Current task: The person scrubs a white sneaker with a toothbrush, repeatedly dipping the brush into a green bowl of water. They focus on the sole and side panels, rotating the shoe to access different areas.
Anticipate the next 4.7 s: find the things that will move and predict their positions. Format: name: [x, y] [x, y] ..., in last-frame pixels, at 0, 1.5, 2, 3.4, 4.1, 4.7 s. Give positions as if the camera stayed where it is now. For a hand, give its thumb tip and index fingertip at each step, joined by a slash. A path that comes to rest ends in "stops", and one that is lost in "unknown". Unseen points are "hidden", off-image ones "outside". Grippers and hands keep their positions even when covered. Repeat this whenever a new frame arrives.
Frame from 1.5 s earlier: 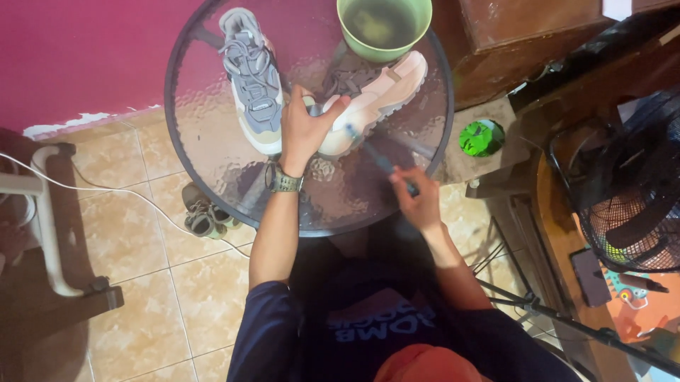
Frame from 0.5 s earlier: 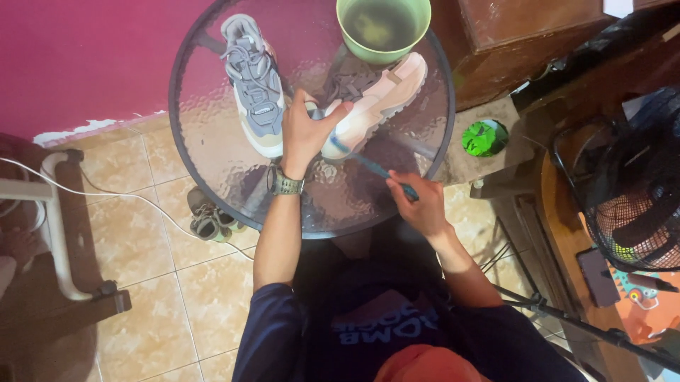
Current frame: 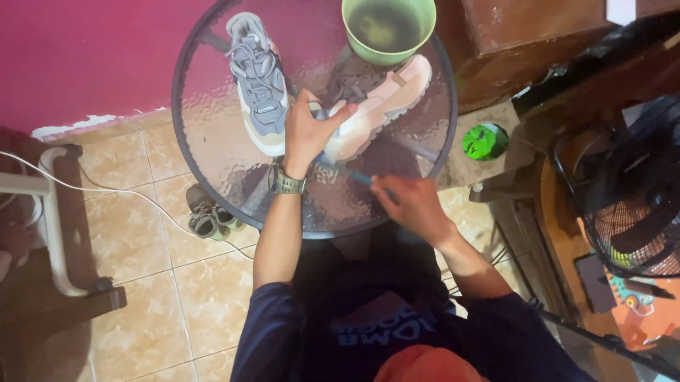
blue toothbrush: [356, 176] [350, 168] [350, 163] [392, 168] [426, 123] [381, 155]
left hand: [355, 109]/[320, 106] [356, 113]/[328, 108] [356, 110]/[327, 105] [341, 95]/[308, 85] [337, 92]/[305, 78] [344, 96]/[309, 78]
right hand: [374, 187]/[377, 187] [366, 181]/[368, 186] [360, 175]/[368, 177] [399, 178]/[400, 177] [435, 145]/[434, 143] [392, 169]/[394, 168]

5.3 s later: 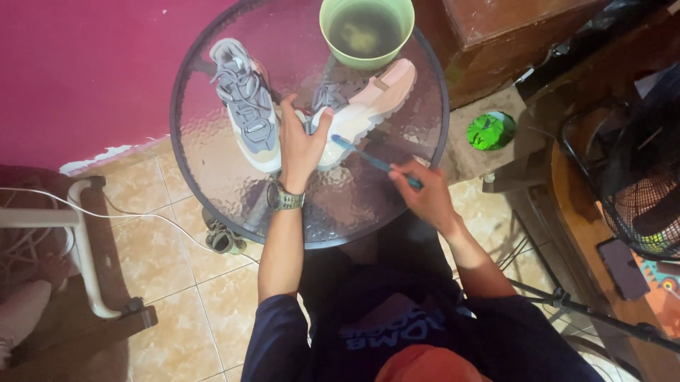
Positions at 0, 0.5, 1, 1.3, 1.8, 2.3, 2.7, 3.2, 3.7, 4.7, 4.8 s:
blue toothbrush: [376, 162] [379, 160] [384, 158] [413, 137] [436, 108] [444, 105] [433, 116] [400, 149] [386, 160] [402, 150] [386, 170]
right hand: [388, 176]/[392, 172] [395, 172]/[396, 170] [401, 169]/[404, 168] [429, 149]/[428, 147] [448, 125]/[447, 124] [455, 123]/[452, 121] [447, 134]/[446, 132] [410, 158]/[407, 160] [396, 174]/[398, 169] [415, 164]/[414, 165] [397, 178]/[399, 178]

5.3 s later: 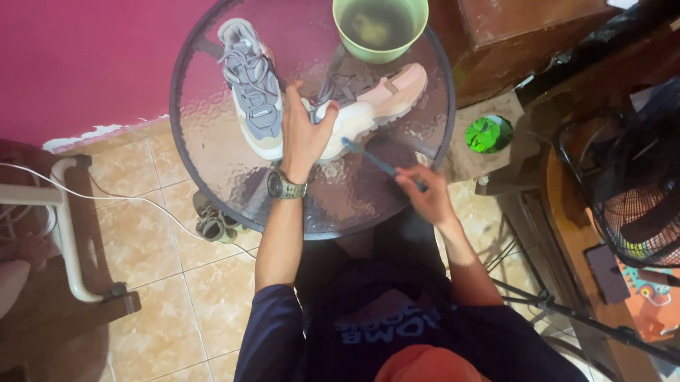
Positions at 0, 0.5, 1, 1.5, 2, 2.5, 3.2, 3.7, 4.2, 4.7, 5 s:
blue toothbrush: [384, 166] [389, 160] [404, 151] [409, 145] [412, 146] [409, 146] [408, 149] [405, 150] [401, 152] [391, 158] [382, 166]
left hand: [334, 106]/[303, 82] [334, 104]/[303, 81] [333, 105]/[303, 83] [332, 104]/[302, 82] [332, 104]/[302, 82] [332, 103]/[301, 82] [334, 107]/[307, 94] [331, 104]/[306, 98] [331, 104]/[316, 102] stops
right hand: [396, 178]/[398, 175] [401, 172]/[401, 172] [416, 166]/[416, 166] [422, 163]/[421, 162] [424, 164]/[424, 162] [421, 164]/[423, 164] [419, 167]/[421, 166] [417, 168]/[417, 170] [411, 169]/[413, 172] [402, 175]/[404, 175] [395, 181]/[397, 178]

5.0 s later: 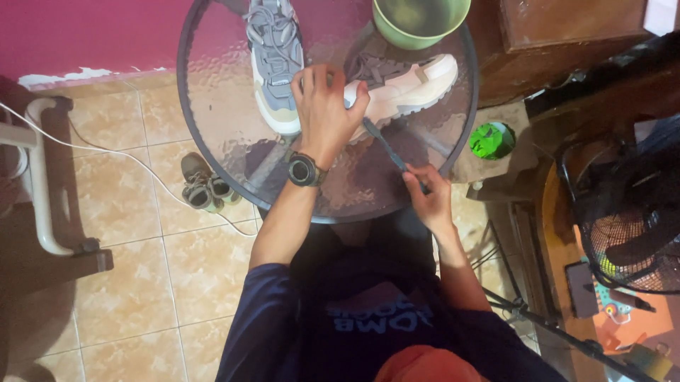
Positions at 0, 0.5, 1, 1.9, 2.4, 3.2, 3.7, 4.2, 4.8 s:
blue toothbrush: [395, 157] [394, 160] [396, 159] [422, 146] [424, 142] [386, 164] [400, 156] [398, 158] [422, 143]
right hand: [407, 175]/[408, 172] [405, 178]/[408, 174] [411, 178]/[413, 177] [435, 166]/[429, 167] [434, 166]/[432, 164] [396, 180]/[400, 177] [411, 173]/[413, 169] [407, 178]/[410, 175] [429, 163]/[431, 161]

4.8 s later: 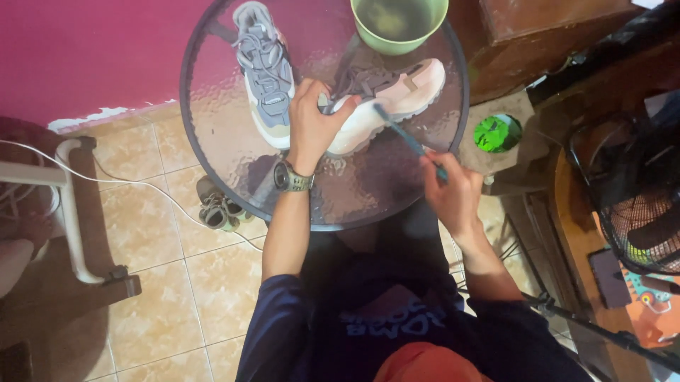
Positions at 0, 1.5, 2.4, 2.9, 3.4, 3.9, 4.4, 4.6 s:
blue toothbrush: [411, 142] [445, 18] [438, 25] [453, 21] [461, 97] [433, 130] [447, 126] [444, 132]
left hand: [355, 100]/[327, 101] [353, 95]/[326, 101] [354, 96]/[327, 102] [353, 95]/[327, 100] [355, 96]/[320, 83] stops
right hand: [421, 162]/[423, 159] [453, 6]/[447, 14] [453, 7]/[444, 25] [468, 20]/[459, 22] [483, 121]/[484, 116] [439, 152]/[440, 139] [453, 148]/[450, 134] [453, 153]/[450, 139]

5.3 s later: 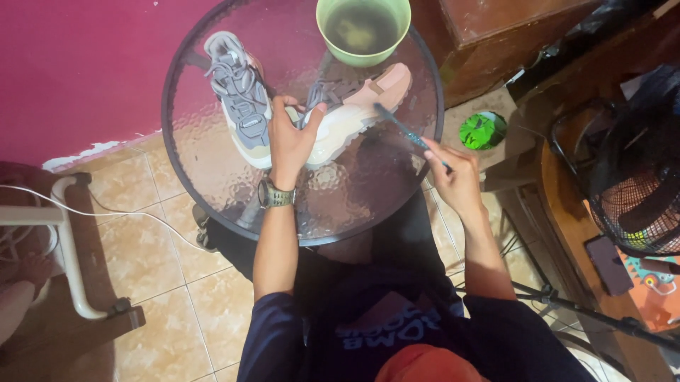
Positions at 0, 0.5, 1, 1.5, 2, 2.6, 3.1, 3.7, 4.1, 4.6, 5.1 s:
blue toothbrush: [414, 138] [427, 120] [419, 132] [423, 123] [436, 106] [409, 142] [394, 145] [367, 164] [362, 149] [367, 153] [371, 174]
right hand: [426, 154]/[419, 139] [444, 141]/[437, 126] [430, 146]/[424, 139] [433, 140]/[431, 126] [443, 122]/[440, 108] [416, 155]/[414, 140] [404, 164]/[400, 151] [380, 180]/[376, 167] [383, 166]/[378, 158] [386, 171]/[378, 159] [383, 192]/[379, 180]

